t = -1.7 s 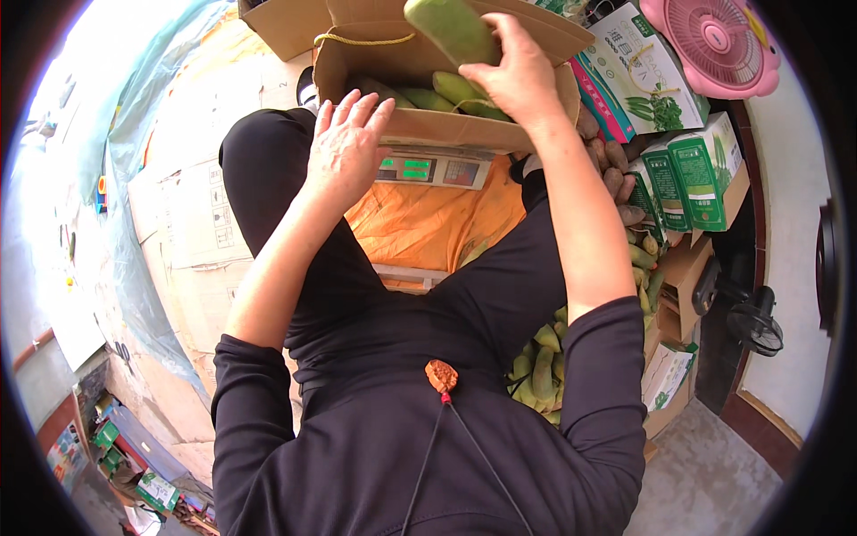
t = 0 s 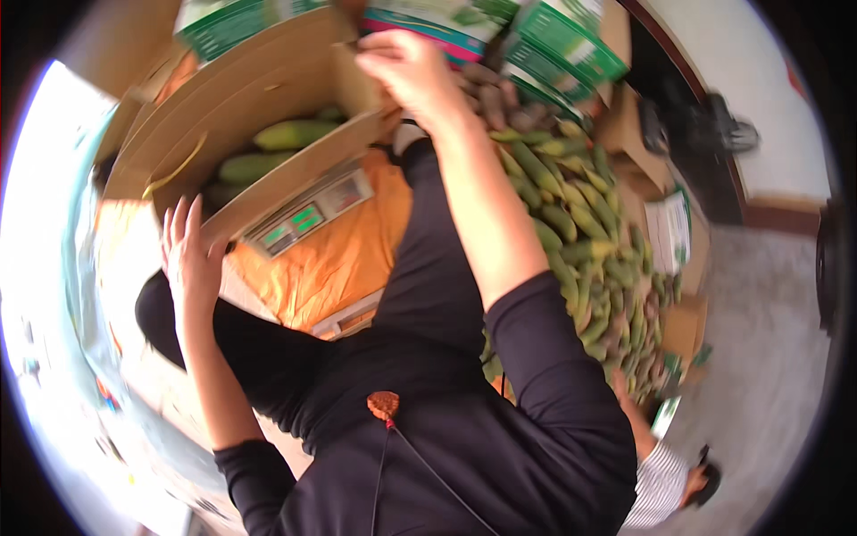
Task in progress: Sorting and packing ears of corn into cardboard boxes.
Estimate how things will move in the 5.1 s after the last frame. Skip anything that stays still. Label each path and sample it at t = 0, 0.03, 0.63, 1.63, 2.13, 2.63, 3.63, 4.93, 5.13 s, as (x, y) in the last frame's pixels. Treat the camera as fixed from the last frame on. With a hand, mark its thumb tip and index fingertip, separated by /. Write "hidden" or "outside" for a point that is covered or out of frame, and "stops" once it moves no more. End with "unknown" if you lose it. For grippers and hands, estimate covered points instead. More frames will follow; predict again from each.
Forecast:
brown cardboard box with yellow cord handle: (248, 134) (248, 134) (248, 134) (248, 134) (248, 134) (248, 134) (264, 132) (274, 127) (273, 130)
green oblong vegetable with yellowish end: hidden hidden (556, 269) (575, 191) (291, 82) (306, 125) (301, 135) stops
left hand: (219, 232)/(200, 193) (219, 236)/(201, 197) (226, 237)/(210, 191) (247, 236)/(222, 191) (252, 238)/(224, 194) (252, 234)/(225, 191) (183, 187)/(148, 184) (166, 200)/(156, 214) (198, 193)/(188, 217)
right hand: (373, 60)/(378, 45) (365, 59)/(369, 45) (548, 272)/(559, 264) (617, 195)/(627, 186) (325, 32)/(341, 22) (342, 104)/(340, 93) (393, 53)/(399, 52) (376, 74)/(391, 69) (382, 74)/(394, 70)

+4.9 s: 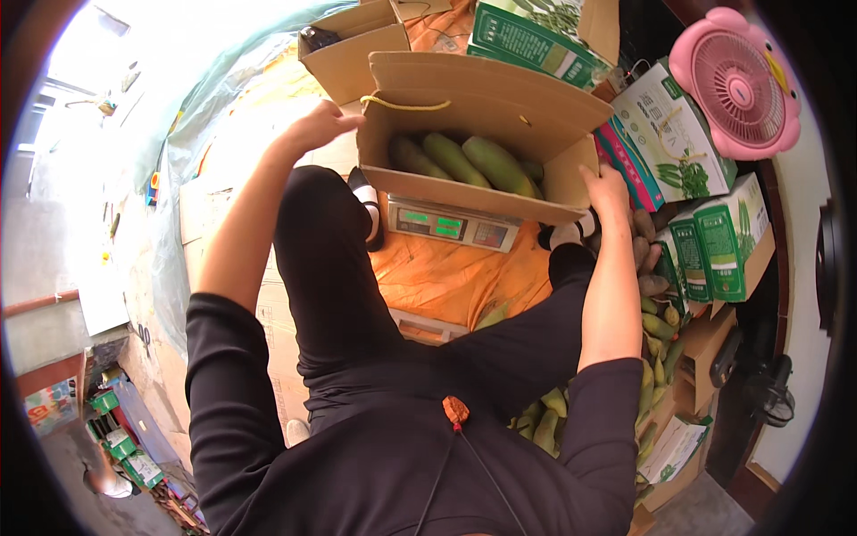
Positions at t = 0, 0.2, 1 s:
brown cardboard box with yellow cord handle: (479, 141) (483, 146) (325, 115)
green oblong vegetable with yellowish end: (499, 166) (499, 166) (338, 120)
left hand: (361, 119)/(337, 120) (386, 136)/(359, 146) (232, 168)/(232, 170)
right hand: (581, 168)/(591, 170) (585, 171)/(592, 173) (428, 72)/(449, 77)

